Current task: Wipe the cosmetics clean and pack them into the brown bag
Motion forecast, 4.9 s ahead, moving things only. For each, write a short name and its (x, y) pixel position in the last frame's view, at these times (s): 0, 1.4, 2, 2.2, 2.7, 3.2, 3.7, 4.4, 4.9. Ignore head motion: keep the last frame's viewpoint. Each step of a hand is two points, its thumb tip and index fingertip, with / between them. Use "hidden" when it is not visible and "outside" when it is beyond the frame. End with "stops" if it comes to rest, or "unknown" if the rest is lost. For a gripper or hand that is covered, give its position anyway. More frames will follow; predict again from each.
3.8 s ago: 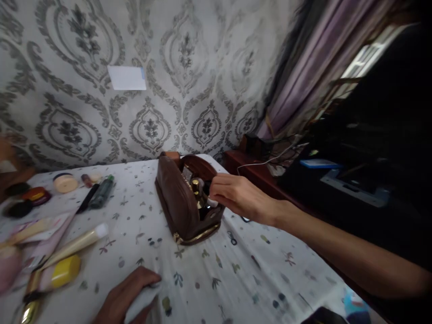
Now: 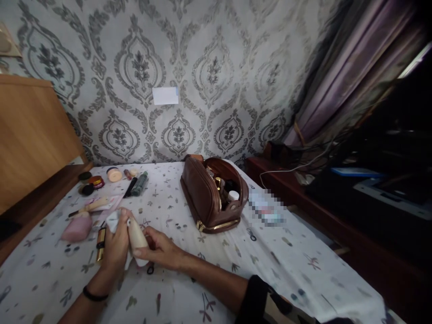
white wipe: hidden (135, 238) (137, 236) (136, 235) (135, 252) (137, 255) (210, 248) (228, 249) (224, 250)
cream tube with white cap: (137, 239) (159, 218) (156, 221) (158, 219) (157, 217) (165, 229) (251, 182) (237, 193) (227, 202)
right hand: (133, 256)/(136, 244) (156, 215)/(158, 214) (162, 210)/(164, 206) (164, 209)/(166, 200) (163, 210)/(160, 198) (179, 213)/(178, 221) (278, 172)/(275, 178) (248, 180)/(246, 190) (232, 191)/(240, 201)

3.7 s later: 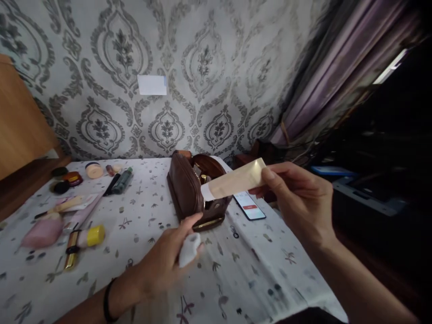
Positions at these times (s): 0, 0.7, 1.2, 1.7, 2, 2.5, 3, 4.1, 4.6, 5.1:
white wipe: (190, 249) (209, 248) (206, 249) (205, 247) (201, 241) (200, 231) (197, 219) (196, 224) stops
cream tube with white cap: (234, 181) (222, 190) (213, 198) (210, 199) (210, 198) (213, 194) (211, 202) (206, 196) (207, 195) (209, 202)
left hand: (198, 244)/(201, 217) (208, 249)/(215, 215) (207, 245)/(215, 214) (207, 242)/(215, 213) (206, 233)/(211, 210) (194, 219)/(206, 204) (198, 208)/(201, 189) (197, 213)/(202, 190) stops
right hand: (261, 170)/(258, 177) (232, 178)/(230, 188) (216, 189)/(224, 199) (217, 191)/(209, 198) (215, 192)/(209, 199) (221, 190)/(220, 196) (209, 190)/(212, 191) (209, 188)/(208, 192) (206, 185)/(213, 191) (210, 194)/(212, 195)

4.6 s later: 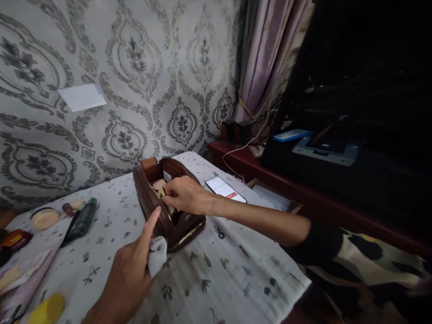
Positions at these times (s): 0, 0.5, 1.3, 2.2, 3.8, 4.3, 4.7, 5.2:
white wipe: (157, 255) (158, 255) (157, 255) (138, 278) (78, 314) (68, 318) outside outside
small bottle with yellow cap: (44, 312) (44, 312) (44, 312) (44, 312) (44, 312) (44, 312) (44, 312) (54, 296)
left hand: (159, 240)/(159, 208) (161, 240)/(160, 208) (160, 241)/(160, 207) (143, 260)/(146, 226) (84, 306)/(89, 278) (75, 309)/(80, 282) outside/(22, 305) (55, 303)/(47, 300)
right hand: (166, 198)/(174, 203) (172, 207)/(175, 209) (171, 197)/(177, 206) (186, 202)/(183, 211) unknown

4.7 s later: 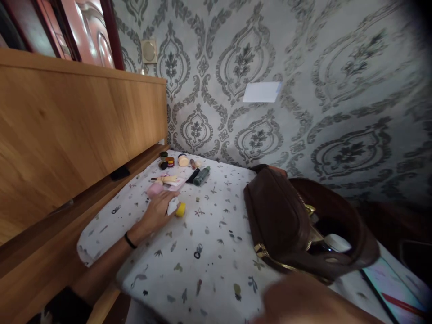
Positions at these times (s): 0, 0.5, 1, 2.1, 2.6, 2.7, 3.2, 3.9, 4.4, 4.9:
white wipe: (172, 206) (189, 216) (232, 237) (211, 228) (209, 224) (209, 223) (213, 230) (212, 232) (218, 236) (223, 234)
small bottle with yellow cap: (180, 210) (193, 208) (237, 226) (221, 237) (222, 237) (221, 236) (226, 241) (229, 231) (234, 233) (257, 240)
left hand: (178, 206)/(181, 198) (197, 213)/(193, 207) (245, 238)/(248, 227) (229, 222)/(225, 229) (232, 223)/(225, 228) (230, 220)/(224, 230) (225, 218)/(227, 218) (224, 217)/(224, 212) (237, 224)/(229, 212) (244, 226)/(237, 219)

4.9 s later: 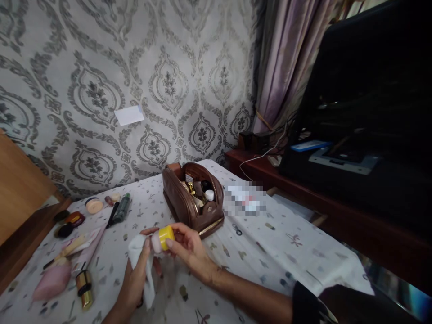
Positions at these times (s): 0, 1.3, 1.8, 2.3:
white wipe: (140, 259) (195, 223) (197, 209) (197, 201)
small bottle with yellow cap: (163, 239) (206, 200) (206, 206) (204, 210)
left hand: (149, 237)/(154, 230) (180, 217)/(200, 201) (187, 204)/(197, 201) (190, 199)/(188, 204)
right hand: (165, 241)/(164, 232) (208, 208)/(207, 205) (205, 210)/(203, 207) (207, 216)/(200, 204)

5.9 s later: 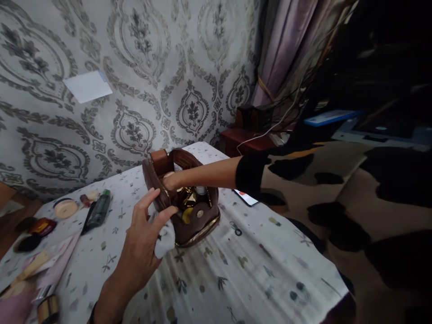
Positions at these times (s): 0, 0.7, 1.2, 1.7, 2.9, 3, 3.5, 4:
white wipe: (165, 238) (165, 238) (165, 238) (168, 220) (166, 224) (166, 224) (152, 235) (151, 253)
left hand: (163, 229)/(175, 210) (162, 228)/(177, 209) (162, 228)/(176, 210) (168, 211)/(179, 193) (169, 214)/(180, 196) (169, 214)/(179, 196) (157, 220)/(163, 201) (153, 236)/(158, 226)

